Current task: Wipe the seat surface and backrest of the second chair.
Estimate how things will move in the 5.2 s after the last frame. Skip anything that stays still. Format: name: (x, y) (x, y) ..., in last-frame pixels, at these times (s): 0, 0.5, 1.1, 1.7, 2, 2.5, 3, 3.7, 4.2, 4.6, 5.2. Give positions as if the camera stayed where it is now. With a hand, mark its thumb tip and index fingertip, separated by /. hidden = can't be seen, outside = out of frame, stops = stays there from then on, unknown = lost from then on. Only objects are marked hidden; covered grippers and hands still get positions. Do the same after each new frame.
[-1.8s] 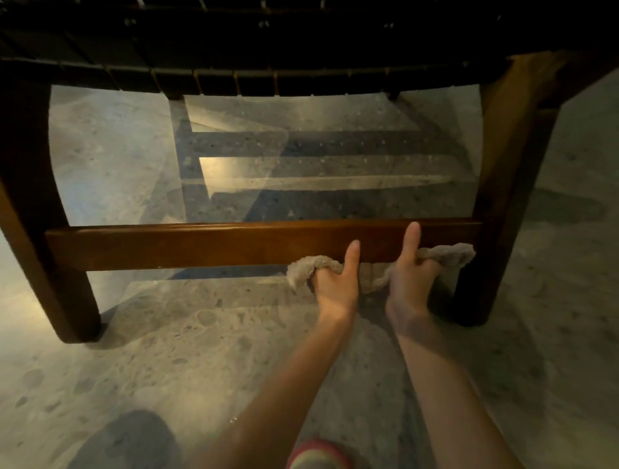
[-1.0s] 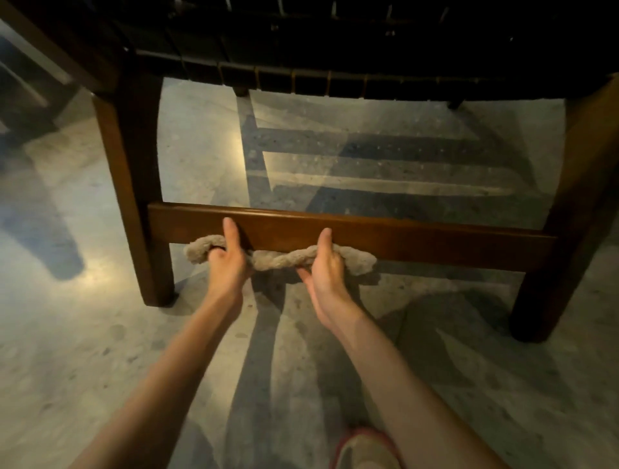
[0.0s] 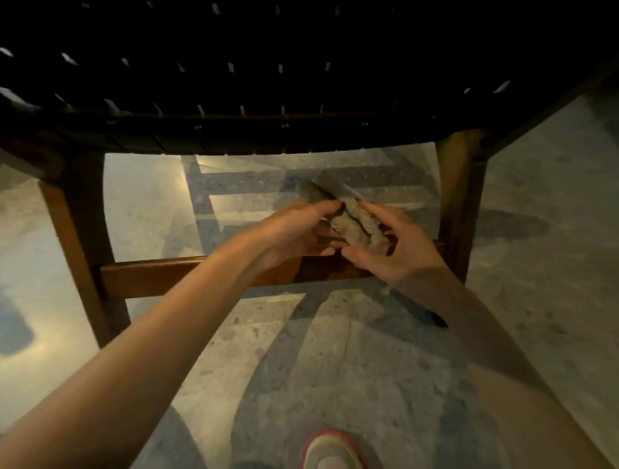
gray fluffy cleaning cloth: (353, 222) (521, 220) (461, 180) (455, 223) (453, 188) (447, 280) (450, 284) (451, 200) (449, 165) (445, 208) (333, 216)
left hand: (343, 203)/(352, 218) (401, 221)/(409, 206) (405, 234)/(407, 223) (406, 235)/(406, 228) (406, 236)/(399, 239) (407, 237)/(400, 236) (406, 237)/(401, 234) (397, 241)/(386, 245) (393, 238)/(383, 247) (370, 247)/(372, 240) (267, 245)/(265, 224)
right hand: (340, 247)/(351, 201) (549, 223)/(545, 223) (453, 173)/(496, 168) (452, 216)/(491, 202) (458, 177)/(496, 166) (446, 275)/(459, 272) (435, 283)/(473, 266) (442, 224)/(433, 200) (443, 189)/(436, 177) (420, 227)/(420, 223) (333, 204)/(339, 195)

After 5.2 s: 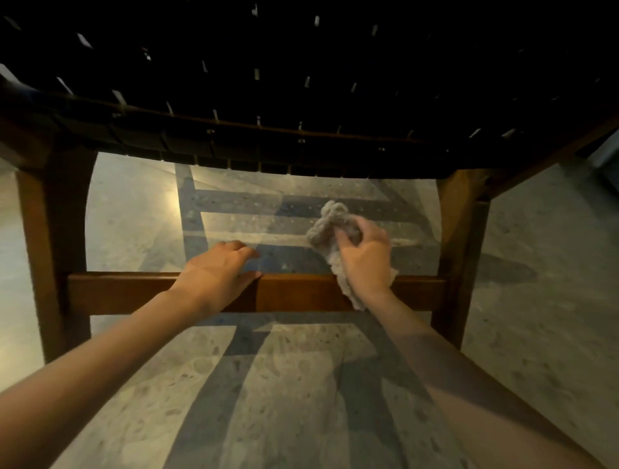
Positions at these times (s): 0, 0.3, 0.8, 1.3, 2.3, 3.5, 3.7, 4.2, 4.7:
gray fluffy cleaning cloth: (335, 242) (411, 190) (392, 179) (280, 175) (83, 167) (20, 80) (57, 103) (97, 98) (268, 157)
left hand: (263, 266)/(263, 244) (302, 257)/(300, 240) (282, 254)/(283, 246) (220, 256)/(225, 247) (36, 244)/(11, 204) outside (21, 211)/outside (64, 203)/(49, 163) (185, 180)/(194, 112)
right hand: (337, 229)/(343, 220) (413, 197)/(426, 184) (392, 184)/(400, 178) (283, 180)/(292, 172) (88, 170)/(88, 149) outside (28, 124)/outside (73, 123)/(41, 82) unknown

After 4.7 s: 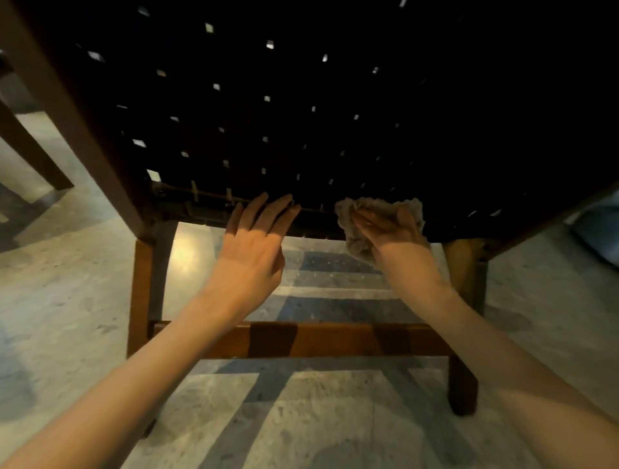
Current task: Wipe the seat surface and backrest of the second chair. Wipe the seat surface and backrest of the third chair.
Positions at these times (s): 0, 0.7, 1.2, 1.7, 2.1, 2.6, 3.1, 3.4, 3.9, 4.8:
gray fluffy cleaning cloth: (330, 233) (451, 274) (446, 242) (436, 240) (363, 239) (205, 226) (159, 224) (64, 303) outside hidden
left hand: (272, 250)/(286, 205) (296, 256)/(309, 209) (301, 250)/(311, 209) (293, 262)/(310, 214) (248, 259)/(267, 210) (125, 235)/(152, 210) (55, 213)/(71, 191) (56, 283)/(62, 254) outside unknown

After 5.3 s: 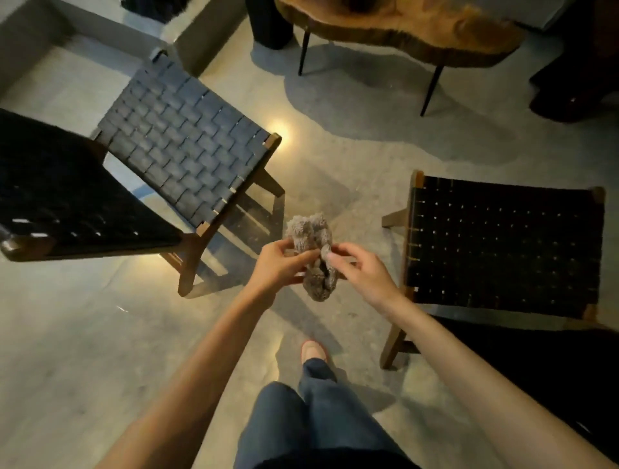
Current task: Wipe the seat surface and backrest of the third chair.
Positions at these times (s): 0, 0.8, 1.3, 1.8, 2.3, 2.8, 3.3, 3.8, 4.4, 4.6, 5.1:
gray fluffy cleaning cloth: (313, 254) (384, 210) (449, 252) (483, 255) (448, 290) (424, 316) (474, 369) (516, 405) (464, 355) (472, 364) (457, 352)
left hand: (319, 247)/(317, 243) (382, 172)/(383, 173) (462, 208)/(462, 206) (518, 238)/(524, 239) (471, 286)/(483, 291) (454, 309)/(455, 309) (508, 361)/(516, 371) (502, 393)/(539, 412) (456, 351)/(484, 358) (465, 362)/(505, 372) (452, 344)/(475, 356)
right hand: (326, 255)/(321, 251) (413, 234)/(417, 239) (461, 293)/(454, 294) (487, 289)/(481, 282) (460, 303)/(449, 306) (413, 336)/(411, 335) (484, 407)/(476, 392) (508, 413)/(528, 459) (456, 357)/(463, 392) (478, 374)/(484, 425) (455, 355)/(461, 393)

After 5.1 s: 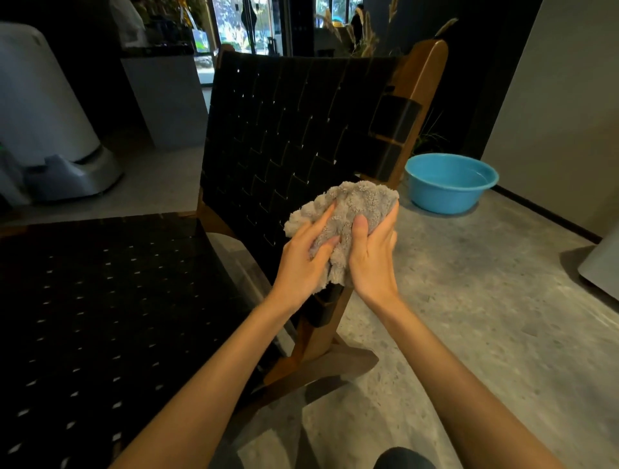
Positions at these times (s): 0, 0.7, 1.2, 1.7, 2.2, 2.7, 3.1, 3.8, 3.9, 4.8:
gray fluffy cleaning cloth: (343, 222) (316, 318) (312, 318) (304, 363) (211, 395) outside outside outside (127, 456) (318, 383)
left hand: (335, 236)/(333, 201) (312, 335)/(303, 290) (315, 336)/(303, 306) (278, 383)/(288, 365) (175, 443)/(187, 395) outside outside (128, 453)/outside (160, 451)/(89, 450) (316, 395)/(304, 385)
right hand: (356, 214)/(392, 191) (320, 303)/(352, 274) (312, 320)/(339, 296) (313, 367)/(320, 353) (238, 403)/(239, 365) outside outside (204, 443)/(167, 402) (226, 431)/(195, 389) (364, 362)/(354, 345)

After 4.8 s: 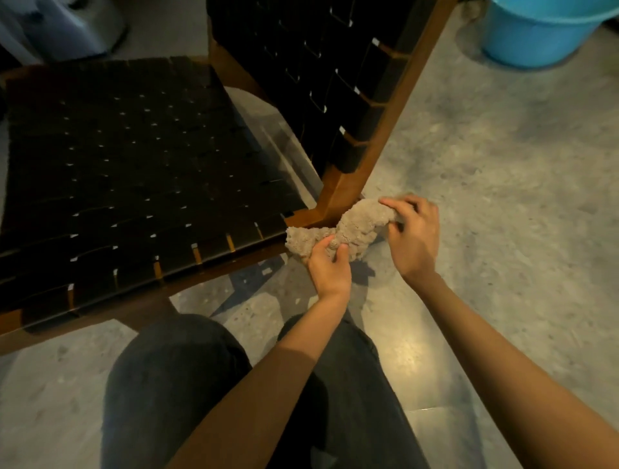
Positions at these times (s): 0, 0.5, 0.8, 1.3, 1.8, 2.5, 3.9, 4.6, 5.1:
gray fluffy cleaning cloth: (343, 234) (344, 229) (348, 227) (358, 223) (356, 224) (390, 232) (378, 227) (358, 236) (349, 242)
left hand: (341, 244)/(330, 236) (355, 232)/(314, 240) (353, 228)/(330, 232) (352, 238)/(343, 233) (351, 236)/(343, 231) (383, 237)/(382, 234) (377, 241)/(375, 243) (340, 245)/(334, 241) (336, 244)/(335, 234)
right hand: (395, 216)/(385, 200) (370, 221)/(358, 195) (364, 214)/(354, 212) (363, 218)/(349, 208) (360, 212)/(355, 195) (392, 227)/(389, 217) (385, 225)/(386, 208) (357, 234)/(372, 220) (351, 240)/(347, 235)

